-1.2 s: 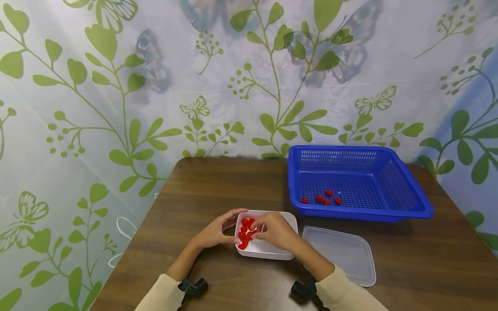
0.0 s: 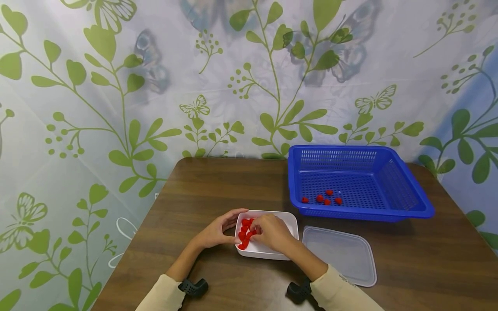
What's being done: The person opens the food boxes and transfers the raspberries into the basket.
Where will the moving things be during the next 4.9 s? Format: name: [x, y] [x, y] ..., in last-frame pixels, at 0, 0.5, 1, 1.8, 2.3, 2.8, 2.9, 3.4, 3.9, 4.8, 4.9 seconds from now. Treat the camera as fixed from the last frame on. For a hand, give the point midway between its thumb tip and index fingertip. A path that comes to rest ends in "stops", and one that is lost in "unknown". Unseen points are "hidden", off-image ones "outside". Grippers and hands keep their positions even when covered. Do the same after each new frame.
red raspberry: [250, 235] [252, 231] [258, 224] [264, 213] [272, 204] [287, 189] [291, 186] [311, 175] [329, 172] [341, 171] [343, 172]
right hand: [254, 237] [256, 234] [261, 227] [268, 217] [277, 208] [294, 193] [298, 190] [319, 178] [336, 173] [349, 174] [350, 174]

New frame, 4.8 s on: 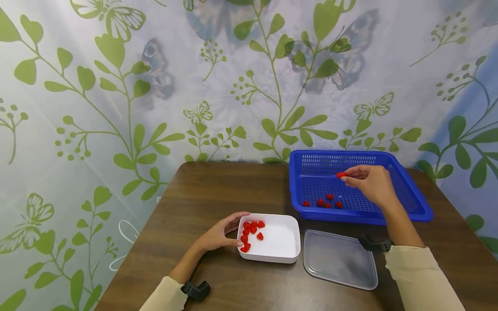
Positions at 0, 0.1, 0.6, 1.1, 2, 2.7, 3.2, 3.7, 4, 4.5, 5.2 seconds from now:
red raspberry: [341, 175] [343, 175] [347, 183] [349, 190] [351, 197] hidden hidden [354, 199] stops
right hand: [349, 177] [350, 178] [354, 185] [358, 193] [360, 195] [340, 181] [316, 195] [295, 205] [285, 212] [273, 225] [267, 233]

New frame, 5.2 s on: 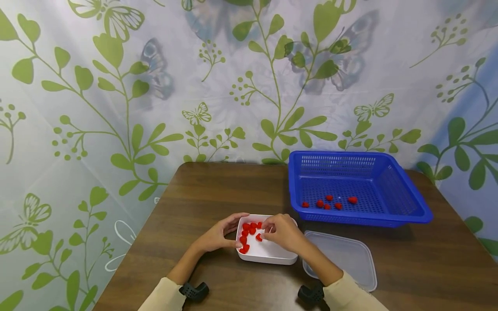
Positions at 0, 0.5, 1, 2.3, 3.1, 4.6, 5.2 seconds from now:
red raspberry: [258, 238] [259, 237] [259, 236] [262, 228] [269, 216] [307, 185] [321, 178]
right hand: [265, 235] [263, 238] [262, 239] [265, 232] [273, 220] [311, 187] [327, 180]

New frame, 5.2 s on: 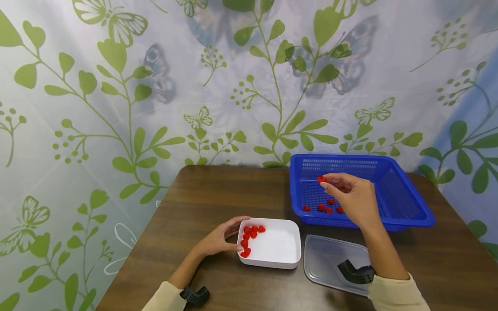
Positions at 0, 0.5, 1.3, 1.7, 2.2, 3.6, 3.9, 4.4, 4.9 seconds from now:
red raspberry: [321, 180] [327, 179] [336, 174] [336, 179] [338, 190] [343, 201] stops
right hand: [327, 182] [333, 180] [342, 176] [342, 181] [342, 192] [337, 185] [323, 193] [299, 208] [277, 220]

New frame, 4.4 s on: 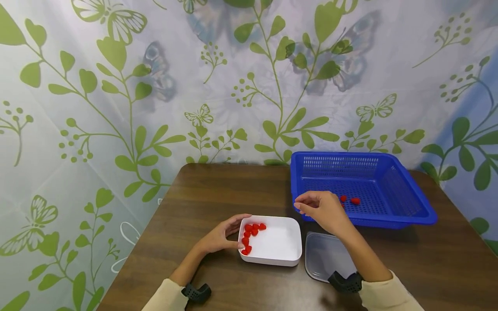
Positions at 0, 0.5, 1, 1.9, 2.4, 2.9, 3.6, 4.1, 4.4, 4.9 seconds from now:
red raspberry: [254, 232] [254, 232] [254, 232] [254, 232] [254, 231] [254, 231] [254, 232] [256, 227] [261, 223] [267, 214]
right hand: [299, 206] [278, 218] [267, 225] [260, 233] [258, 234] [260, 235] [259, 235] [261, 231] [264, 226] [270, 217]

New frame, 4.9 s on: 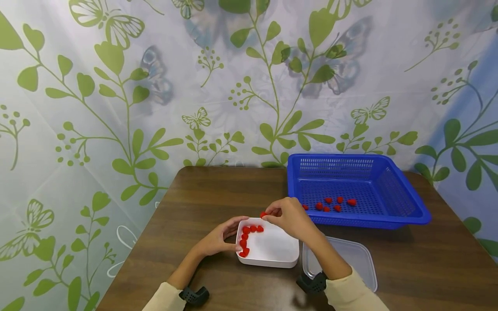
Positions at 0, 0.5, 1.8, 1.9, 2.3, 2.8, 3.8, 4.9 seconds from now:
red raspberry: [265, 215] [274, 204] [331, 187] [335, 188] [348, 192] [360, 202] [364, 207] [364, 207]
right hand: [268, 219] [278, 208] [336, 190] [341, 191] [353, 195] [366, 204] [363, 193] [296, 226]

